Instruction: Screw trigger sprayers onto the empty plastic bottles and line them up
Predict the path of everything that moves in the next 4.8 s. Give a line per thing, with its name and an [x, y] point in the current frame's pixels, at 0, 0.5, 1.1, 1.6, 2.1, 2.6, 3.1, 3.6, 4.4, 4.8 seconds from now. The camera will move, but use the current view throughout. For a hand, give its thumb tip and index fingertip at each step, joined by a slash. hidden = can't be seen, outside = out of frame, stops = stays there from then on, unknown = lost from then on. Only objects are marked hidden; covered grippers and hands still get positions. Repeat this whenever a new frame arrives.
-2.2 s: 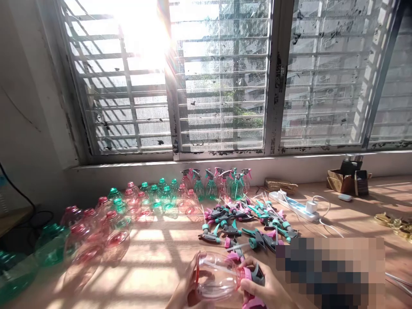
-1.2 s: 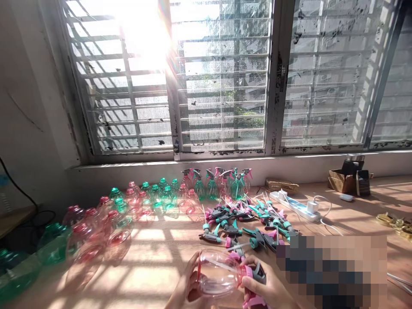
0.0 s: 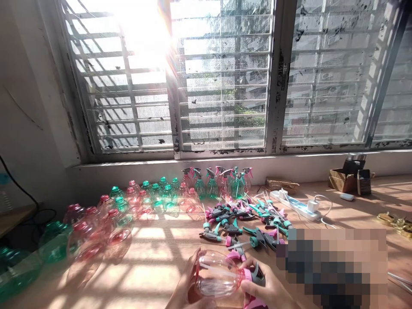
right hand: [243, 285]/[241, 273] [243, 284]/[242, 272] [244, 282]/[242, 271] [244, 282]/[242, 270] [243, 282]/[242, 270] [243, 283]/[242, 270] [244, 284]/[242, 271] [243, 285]/[242, 272] [244, 280]/[242, 271] [244, 273]/[245, 277]

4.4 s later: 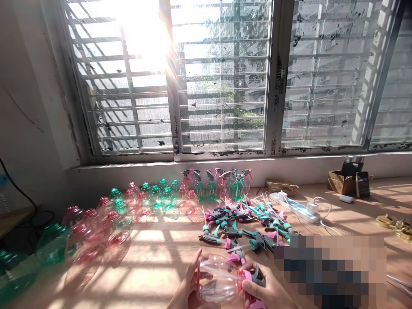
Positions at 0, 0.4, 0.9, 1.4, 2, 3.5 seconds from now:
clear pink plastic bottle: [218, 279] [219, 281] [216, 278] [216, 279] [214, 278] [220, 297]
left hand: [207, 307]/[200, 251] [209, 306]/[200, 251] [209, 304]/[196, 248] [209, 308]/[200, 250] [205, 302]/[200, 251] outside/[205, 272]
right hand: [244, 284]/[242, 274] [244, 276]/[245, 281] [246, 292]/[243, 280] [246, 279]/[245, 281] [245, 288]/[240, 280] [247, 278]/[243, 285]

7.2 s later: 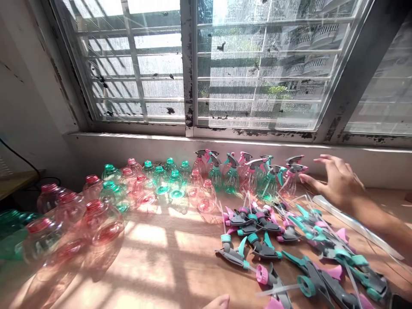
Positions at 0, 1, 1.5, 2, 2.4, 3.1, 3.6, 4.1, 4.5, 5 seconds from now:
clear pink plastic bottle: [104, 223] [104, 223] [103, 229] [166, 263] [218, 290] [234, 290] [217, 270] [218, 273] [219, 275] outside
pink and grey trigger sprayer: [276, 289] [276, 289] [276, 289] [276, 289] [274, 293] [275, 302] outside outside outside outside

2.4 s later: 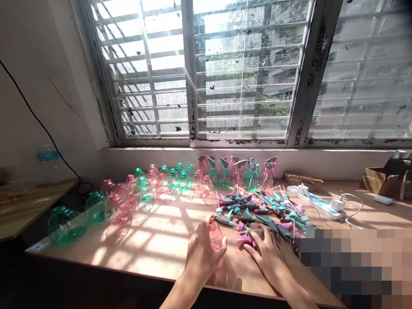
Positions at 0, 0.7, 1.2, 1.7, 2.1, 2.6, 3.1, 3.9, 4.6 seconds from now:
clear pink plastic bottle: [214, 239] [225, 243] [214, 230] [214, 230] [214, 230] [224, 251] [211, 233] [237, 242] [235, 246]
pink and grey trigger sprayer: [248, 238] [246, 238] [281, 232] [279, 240] [278, 243] [277, 247] [280, 248] [277, 239] [279, 242]
left hand: [221, 238]/[213, 215] [233, 258]/[219, 225] [220, 242]/[205, 219] [210, 230]/[205, 223] [207, 227]/[207, 227] [209, 229]/[212, 229] [191, 222]/[204, 226] [230, 256]/[219, 224] [232, 261]/[219, 223]
right hand: [249, 241]/[248, 228] [245, 249]/[242, 232] [279, 231]/[277, 230] [288, 231]/[283, 239] [283, 231]/[280, 239] [277, 233]/[276, 239] [281, 232]/[277, 232] [264, 239]/[262, 238] unknown

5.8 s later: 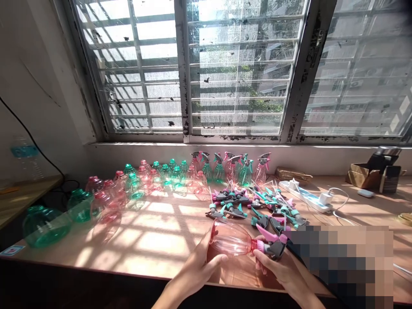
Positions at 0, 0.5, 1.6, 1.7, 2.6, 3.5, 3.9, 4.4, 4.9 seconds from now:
right hand: [253, 249]/[251, 245] [252, 249]/[256, 251] [255, 246]/[252, 248] [255, 246]/[252, 250] [258, 244]/[255, 252] [256, 242]/[254, 253] [256, 242]/[254, 251] [255, 243]/[255, 256] [254, 245]/[252, 260]

